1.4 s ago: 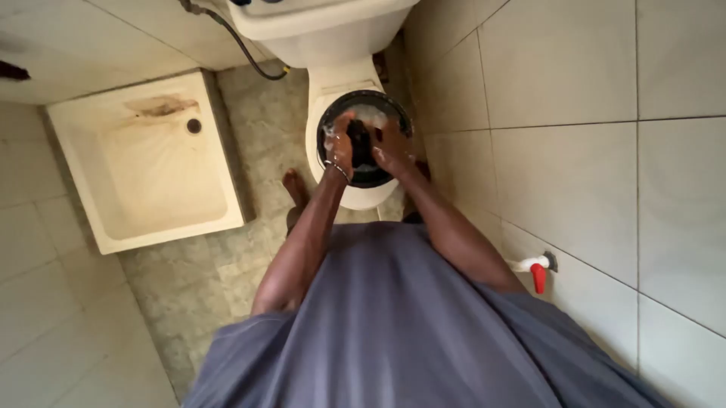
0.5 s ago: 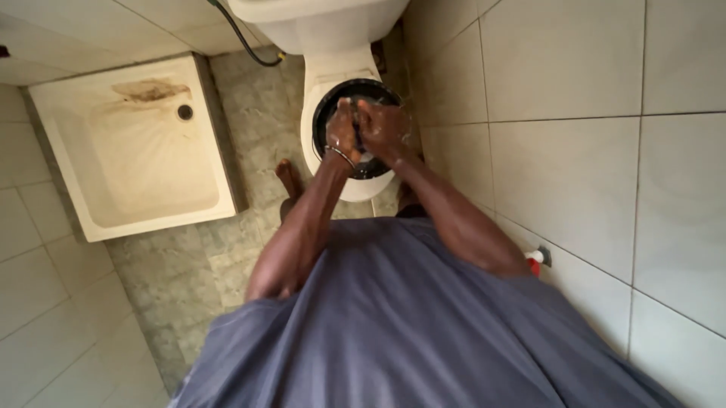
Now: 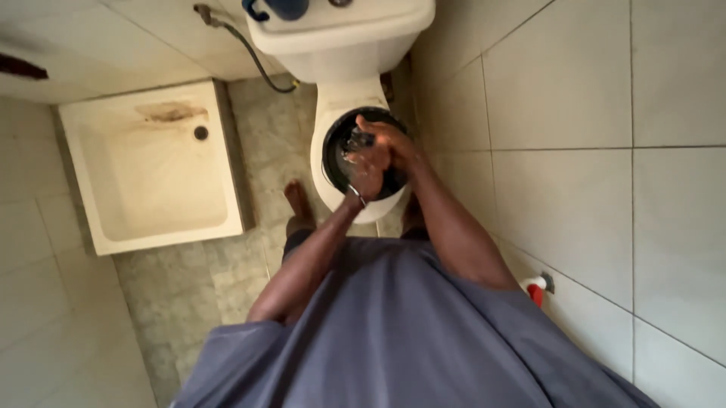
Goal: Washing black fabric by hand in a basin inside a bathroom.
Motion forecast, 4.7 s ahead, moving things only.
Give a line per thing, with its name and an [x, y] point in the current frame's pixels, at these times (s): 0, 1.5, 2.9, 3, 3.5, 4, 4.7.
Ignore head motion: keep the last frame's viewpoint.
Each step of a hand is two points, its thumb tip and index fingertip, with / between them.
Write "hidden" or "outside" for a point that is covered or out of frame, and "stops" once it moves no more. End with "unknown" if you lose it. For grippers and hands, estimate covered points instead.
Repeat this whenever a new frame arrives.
black fabric garment: [362, 141] [372, 155] [369, 152] [366, 146] [367, 152] [360, 133] [394, 143]
left hand: [381, 161]/[375, 147] [366, 148]/[364, 147] [364, 127]/[375, 133] [365, 131]/[377, 132] [361, 131]/[368, 132] [331, 100]/[360, 116] [371, 165]/[365, 113]
right hand: [371, 135]/[366, 129] [356, 153]/[360, 150] [361, 153]/[364, 142] [356, 156]/[362, 150] [371, 134]/[370, 134] [371, 140]/[381, 124] [463, 113]/[461, 125]

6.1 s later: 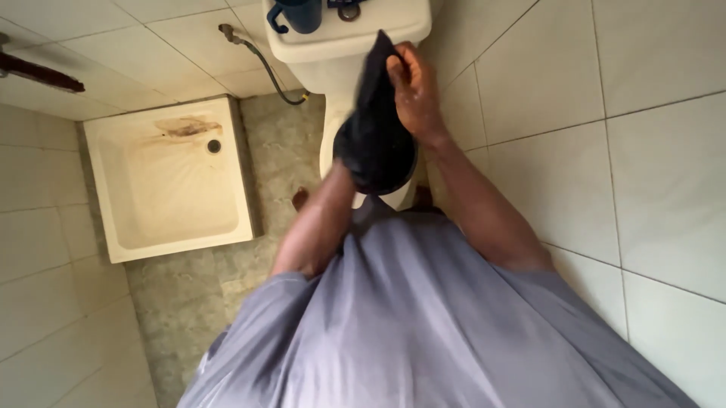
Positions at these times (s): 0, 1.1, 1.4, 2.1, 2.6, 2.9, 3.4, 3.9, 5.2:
black fabric garment: [374, 127] [368, 148] [375, 158] [370, 170] [373, 150] [372, 174] [364, 162] [375, 154] [363, 168]
left hand: [257, 79]/[248, 76] [384, 166]/[386, 151] [364, 159]/[368, 160] [354, 159]/[357, 173] [369, 149]/[357, 142] [361, 160]/[367, 166] [374, 160]/[374, 160] [393, 165]/[394, 170] [351, 134]/[354, 142]
right hand: [386, 61]/[388, 75] [369, 132]/[377, 119] [366, 175]/[365, 170] [367, 139]/[369, 147] [351, 155]/[354, 149] [365, 144]/[370, 146] [345, 161]/[354, 156] [369, 155]/[374, 148] [355, 160]/[362, 163]

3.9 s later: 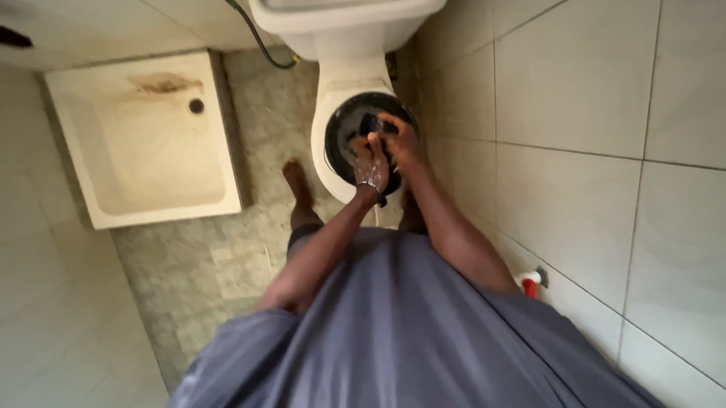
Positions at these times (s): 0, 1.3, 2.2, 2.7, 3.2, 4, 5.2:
black fabric garment: [377, 131] [363, 149] [374, 131] [366, 128] [380, 125] [385, 151] [367, 140]
left hand: [397, 147]/[396, 151] [351, 108]/[353, 116] [358, 116]/[363, 123] [337, 105]/[353, 126] [402, 134]/[402, 137] [374, 125]/[380, 133] [356, 110]/[361, 112]
right hand: [371, 132]/[376, 123] [354, 142]/[362, 144] [357, 141]/[357, 140] [364, 120]/[373, 138] [377, 102]/[371, 97] [375, 111]/[364, 110] [362, 130]/[365, 121]

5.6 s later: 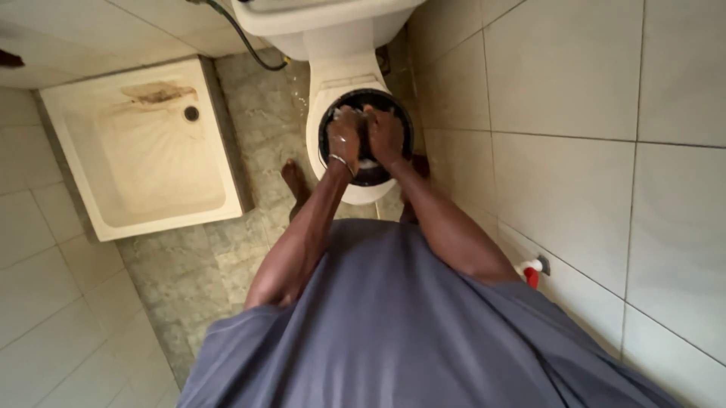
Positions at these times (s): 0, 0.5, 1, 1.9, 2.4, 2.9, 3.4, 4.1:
black fabric garment: [363, 134] [370, 129] [354, 128] [357, 134] [356, 122] [361, 134] [371, 154] [350, 140]
left hand: [350, 111]/[352, 117] [360, 105]/[357, 114] [340, 102]/[356, 112] [350, 109]/[363, 109] [342, 106]/[356, 113] [362, 118]/[364, 118] [366, 113]/[370, 116] [326, 106]/[348, 118]
right hand: [369, 107]/[372, 115] [366, 125]/[359, 115] [359, 119]/[358, 112] [348, 104]/[367, 120] [358, 106]/[364, 119] [369, 105]/[370, 120] [358, 117]/[359, 121] [351, 109]/[355, 121]

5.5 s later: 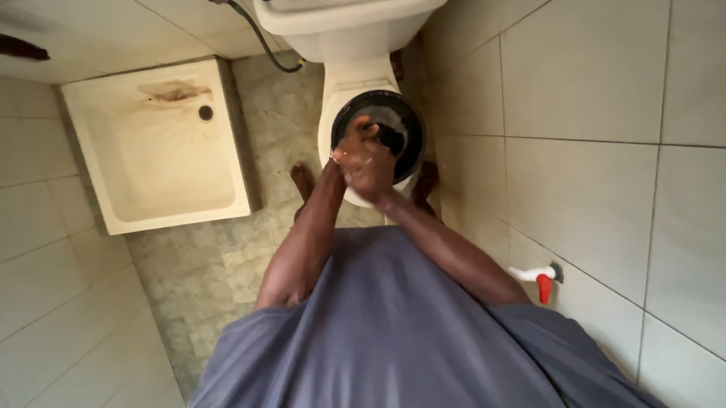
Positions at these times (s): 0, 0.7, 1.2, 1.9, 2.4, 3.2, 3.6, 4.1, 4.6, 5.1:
black fabric garment: [385, 138] [379, 146] [379, 144] [382, 128] [369, 122] [393, 100] [395, 91] [339, 110] [383, 107] [379, 106]
left hand: [373, 133]/[376, 132] [374, 128]/[364, 125] [369, 116]/[379, 132] [363, 126]/[365, 126] [376, 122]/[353, 98] [370, 84]/[343, 87] [348, 87]/[334, 64] [300, 48]/[296, 35] [392, 104]/[390, 84] [364, 97]/[382, 86]
right hand: [349, 148]/[352, 145] [382, 121]/[382, 121] [377, 112]/[369, 120] [367, 141]/[373, 135] [374, 127]/[372, 107] [451, 96]/[469, 109] [495, 89]/[509, 95] [384, 189]/[386, 175] [395, 86]/[414, 56] [426, 76]/[430, 71]

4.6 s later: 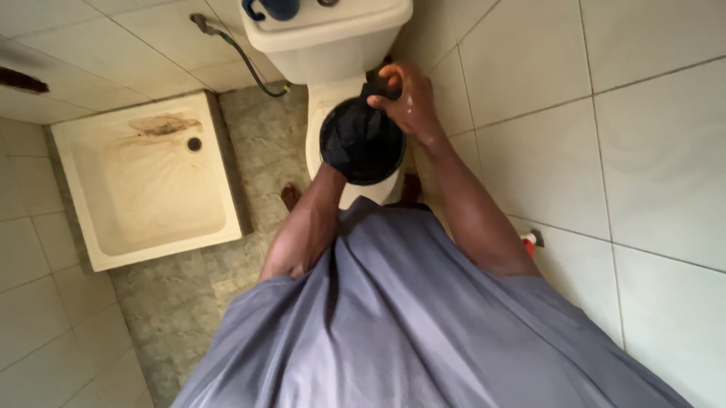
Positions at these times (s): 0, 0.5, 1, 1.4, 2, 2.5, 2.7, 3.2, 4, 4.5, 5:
black fabric garment: [361, 127] [358, 127] [366, 134] [364, 159] [361, 141] [361, 141] [366, 159] stops
left hand: [367, 116]/[363, 99] [342, 112]/[357, 104] [345, 133]/[337, 135] [336, 152]/[335, 147] [361, 141]/[356, 150] [343, 146]/[344, 144] [357, 139]/[352, 134] [346, 72]/[339, 71] [344, 18]/outside [339, 23]/[321, 15] [349, 37]/[347, 28]
right hand: [368, 98]/[381, 72] [394, 92]/[398, 89] [394, 121]/[398, 118] [386, 153]/[393, 147] [366, 146]/[376, 150] [370, 154]/[374, 130] [359, 149]/[369, 117] [353, 84]/[354, 73] [340, 31]/outside [347, 33]/outside [335, 43]/[339, 8]

